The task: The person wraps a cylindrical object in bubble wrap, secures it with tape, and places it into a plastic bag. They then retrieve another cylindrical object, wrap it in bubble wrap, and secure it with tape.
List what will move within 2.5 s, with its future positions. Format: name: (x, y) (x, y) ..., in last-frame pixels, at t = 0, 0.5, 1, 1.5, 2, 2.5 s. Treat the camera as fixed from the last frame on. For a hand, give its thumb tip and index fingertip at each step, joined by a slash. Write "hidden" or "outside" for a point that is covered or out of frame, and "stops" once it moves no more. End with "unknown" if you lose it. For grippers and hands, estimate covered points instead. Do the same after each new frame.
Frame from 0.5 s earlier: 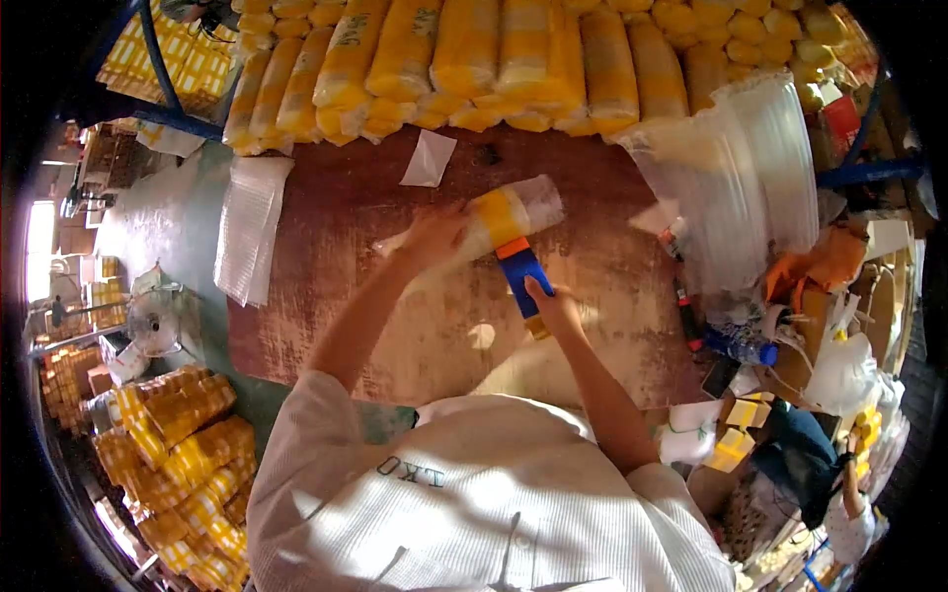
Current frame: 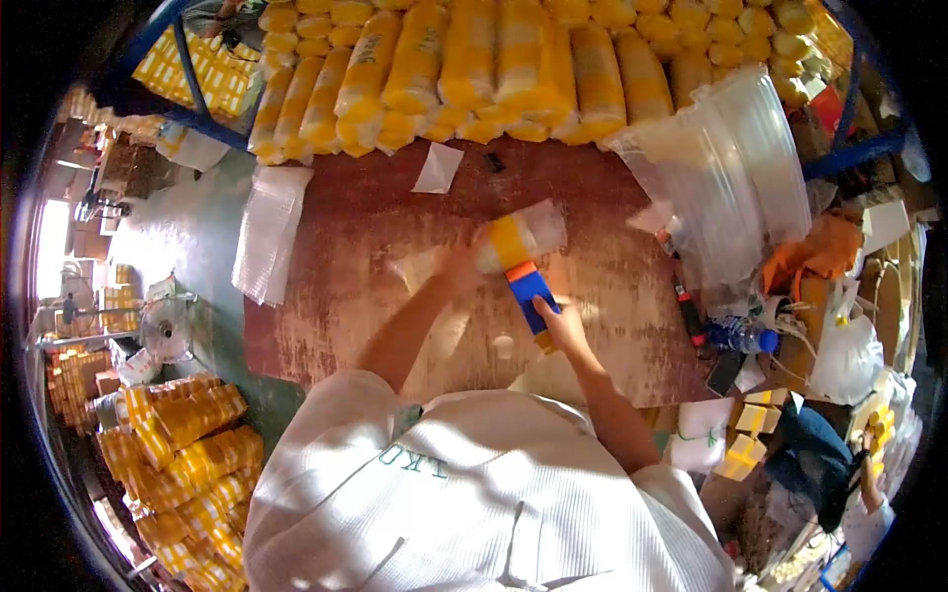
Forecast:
bubble-wrapped cylinder with yellow tape: (486, 252) (482, 339) (442, 328) (428, 334) (428, 329) (426, 326)
blue and orange tape dispenser: (533, 302) (538, 375) (471, 345) (474, 335) (539, 387) (521, 387)
left hand: (486, 281)/(484, 224) (491, 363)/(461, 315) (440, 340)/(415, 305) (451, 354)/(416, 316) (445, 352)/(406, 313) (442, 350)/(408, 308)
right hand: (535, 297)/(538, 313) (543, 381)/(553, 390) (471, 352)/(494, 356) (477, 340)/(486, 344) (542, 386)/(560, 390) (516, 396)/(544, 394)

